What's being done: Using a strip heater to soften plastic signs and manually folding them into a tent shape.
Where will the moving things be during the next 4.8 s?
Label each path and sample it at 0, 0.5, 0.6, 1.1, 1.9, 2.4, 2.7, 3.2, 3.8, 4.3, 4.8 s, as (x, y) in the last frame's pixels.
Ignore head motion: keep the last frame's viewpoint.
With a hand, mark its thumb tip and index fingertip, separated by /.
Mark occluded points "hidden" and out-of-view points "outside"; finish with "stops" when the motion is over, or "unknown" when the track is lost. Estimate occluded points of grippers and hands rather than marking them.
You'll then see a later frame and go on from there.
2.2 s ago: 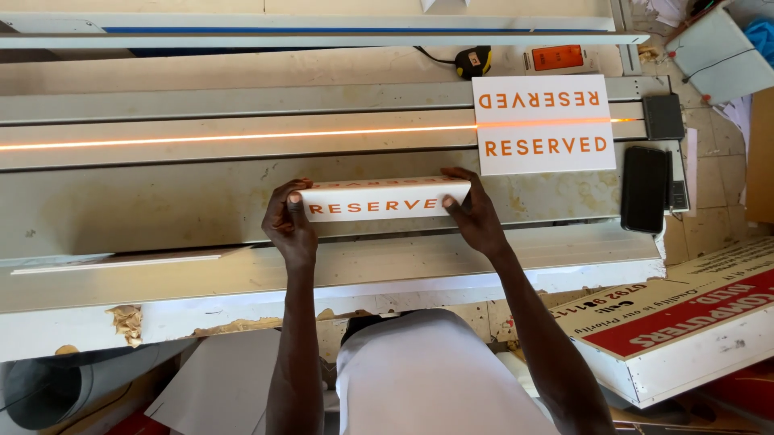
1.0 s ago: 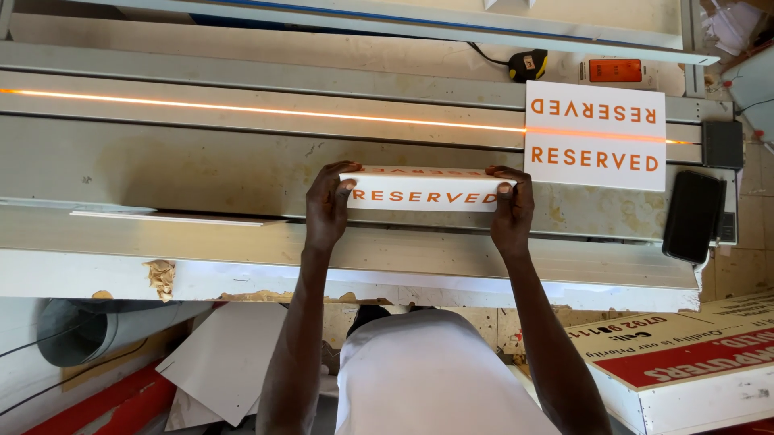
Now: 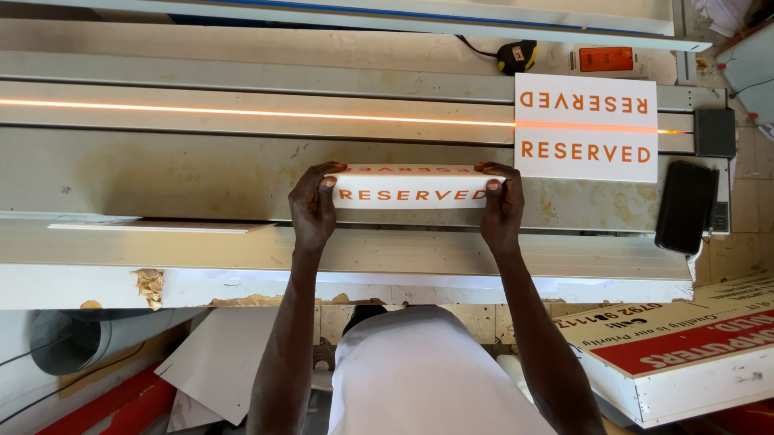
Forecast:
left hand: (328, 176)/(343, 168) (328, 175)/(343, 165) (329, 176)/(342, 165) (337, 180)/(336, 169) (362, 202)/(335, 171) (355, 207)/(351, 169) (400, 212)/(424, 154) (397, 203)/(411, 171) stops
right hand: (495, 180)/(485, 173) (495, 182)/(485, 173) (495, 181)/(485, 172) (495, 179)/(484, 171) (458, 213)/(483, 172) (458, 215)/(481, 172) (458, 216)/(482, 171) (456, 211)/(481, 165) (457, 212)/(483, 163) (455, 213)/(487, 153) (452, 217)/(496, 146)

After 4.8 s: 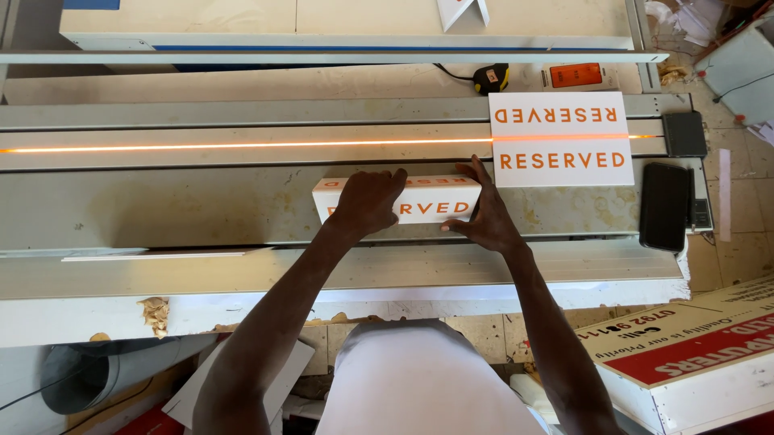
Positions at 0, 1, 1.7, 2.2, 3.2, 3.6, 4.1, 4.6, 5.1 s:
left hand: (387, 217)/(398, 183) (388, 218)/(399, 186) (389, 220)/(397, 188) (388, 219)/(397, 190) (388, 219)/(396, 190) (388, 218)/(396, 191) (387, 219)/(398, 189) (390, 226)/(398, 188) (345, 233)/(316, 172)
right hand: (437, 226)/(472, 157) (433, 226)/(480, 160) (435, 224)/(495, 160) (437, 221)/(498, 161) (438, 218)/(491, 162) (437, 219)/(489, 163) (432, 225)/(484, 160) (442, 228)/(455, 177) (446, 227)/(458, 179)

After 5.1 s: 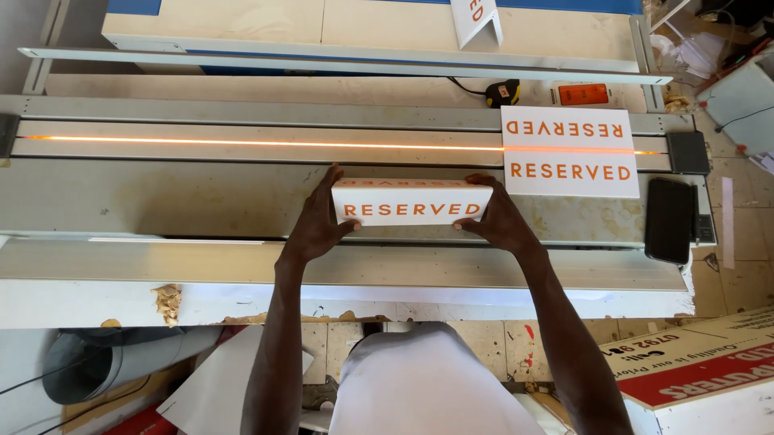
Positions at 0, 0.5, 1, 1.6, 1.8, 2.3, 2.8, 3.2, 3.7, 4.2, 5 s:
folded white RESERVED sign: (411, 202) (410, 202) (409, 202) (408, 202) (408, 202) (407, 201) (407, 203) (407, 203) (404, 200) (412, 205) (546, 218)
left hand: (359, 226)/(335, 167) (347, 224)/(340, 174) (344, 225)/(339, 177) (344, 222)/(338, 177) (345, 223)/(336, 177) (349, 224)/(335, 172) (370, 195)/(328, 161) (416, 222)/(434, 172) (417, 220)/(424, 186) (435, 218)/(441, 184) (561, 237)/(582, 206)
right hand: (456, 228)/(469, 183) (453, 227)/(468, 181) (453, 227)/(469, 181) (451, 229)/(467, 181) (451, 228)/(467, 180) (451, 227)/(467, 181) (452, 228)/(468, 183) (451, 227)/(467, 181) (454, 223)/(477, 175) (482, 243)/(499, 204) (593, 248)/(632, 218)

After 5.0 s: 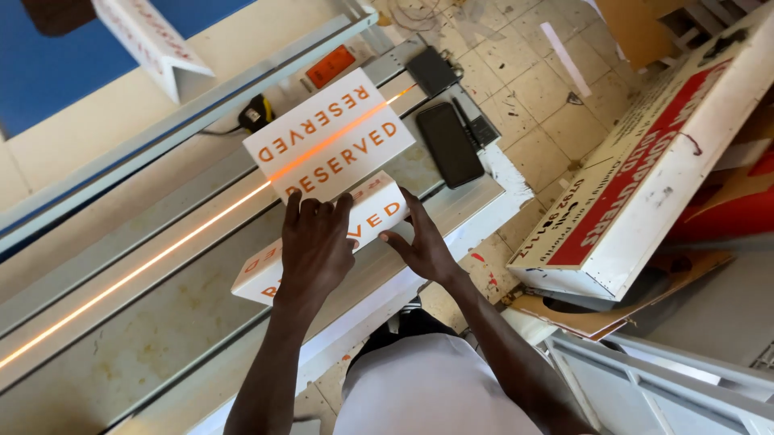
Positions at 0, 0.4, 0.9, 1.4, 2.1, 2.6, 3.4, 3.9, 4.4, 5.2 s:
folded white RESERVED sign: (322, 239) (381, 165) (420, 163) (418, 185) (357, 239) (190, 344) (209, 313) stops
left hand: (349, 244)/(343, 208) (408, 166)/(397, 126) (444, 155)/(428, 121) (441, 174)/(425, 140) (386, 232)/(378, 194) (221, 337)/(206, 310) (160, 373)/(109, 343) (109, 379)/(101, 356) (100, 372)/(101, 362) (135, 363)/(103, 351)
right hand: (382, 234)/(395, 186) (503, 98)/(491, 91) (466, 103)/(465, 107) (467, 108)/(458, 104) (425, 205)/(397, 160) (266, 317)/(242, 272) (262, 304)/(249, 255) (265, 300)/(249, 254) (265, 301)/(249, 257) (269, 300)/(254, 244)

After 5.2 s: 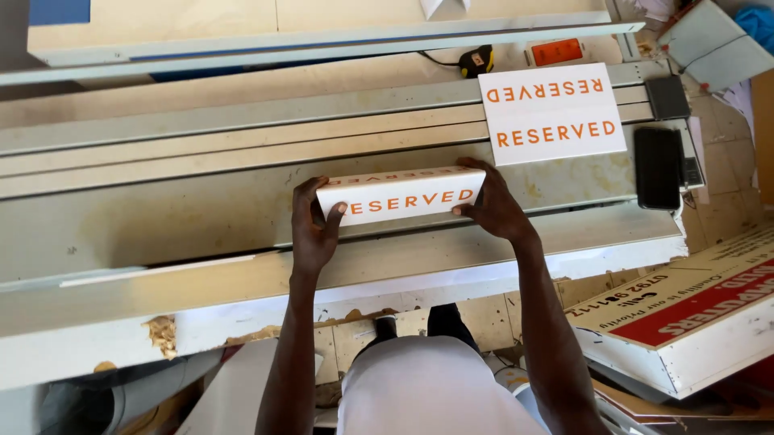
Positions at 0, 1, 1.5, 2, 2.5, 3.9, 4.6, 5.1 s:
folded white RESERVED sign: (400, 196) (416, 179) (416, 179) (416, 179) (416, 179) hidden hidden hidden
folded white RESERVED sign: hidden outside outside outside (438, 33) (399, 181) (398, 176) (389, 178)
left hand: (341, 205)/(323, 181) outside outside outside (361, 37)/outside (358, 178)/(324, 162) (352, 154)/(331, 150) (344, 156)/(345, 180)
right hand: (452, 215)/(463, 162) (463, 46)/(467, 25) outside outside/(468, 13) outside/(548, 36) (488, 183)/(504, 155) (490, 186)/(500, 150) (485, 199)/(490, 137)

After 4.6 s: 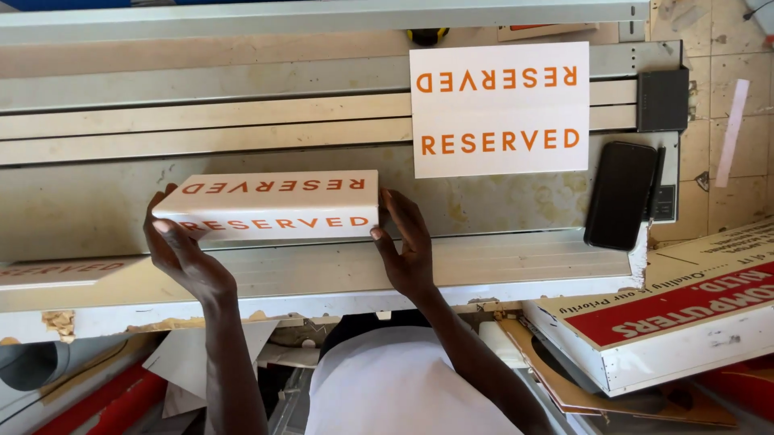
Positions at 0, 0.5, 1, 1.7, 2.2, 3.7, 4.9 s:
folded white RESERVED sign: (271, 207) (270, 204) (268, 186) (262, 201) (294, 218) (309, 219) (226, 207)
left hand: (157, 219)/(163, 190) (168, 207)/(197, 216) (166, 165)/(196, 168) (348, 243)/(314, 238) (349, 264)/(345, 259) (350, 274)/(342, 266) (162, 217)/(134, 189)
right hand: (374, 232)/(389, 190) (372, 240)/(381, 170) (363, 238)/(379, 174) (368, 207)/(349, 189) (373, 203)/(356, 197) (386, 201)/(367, 188) (317, 226)/(314, 204)

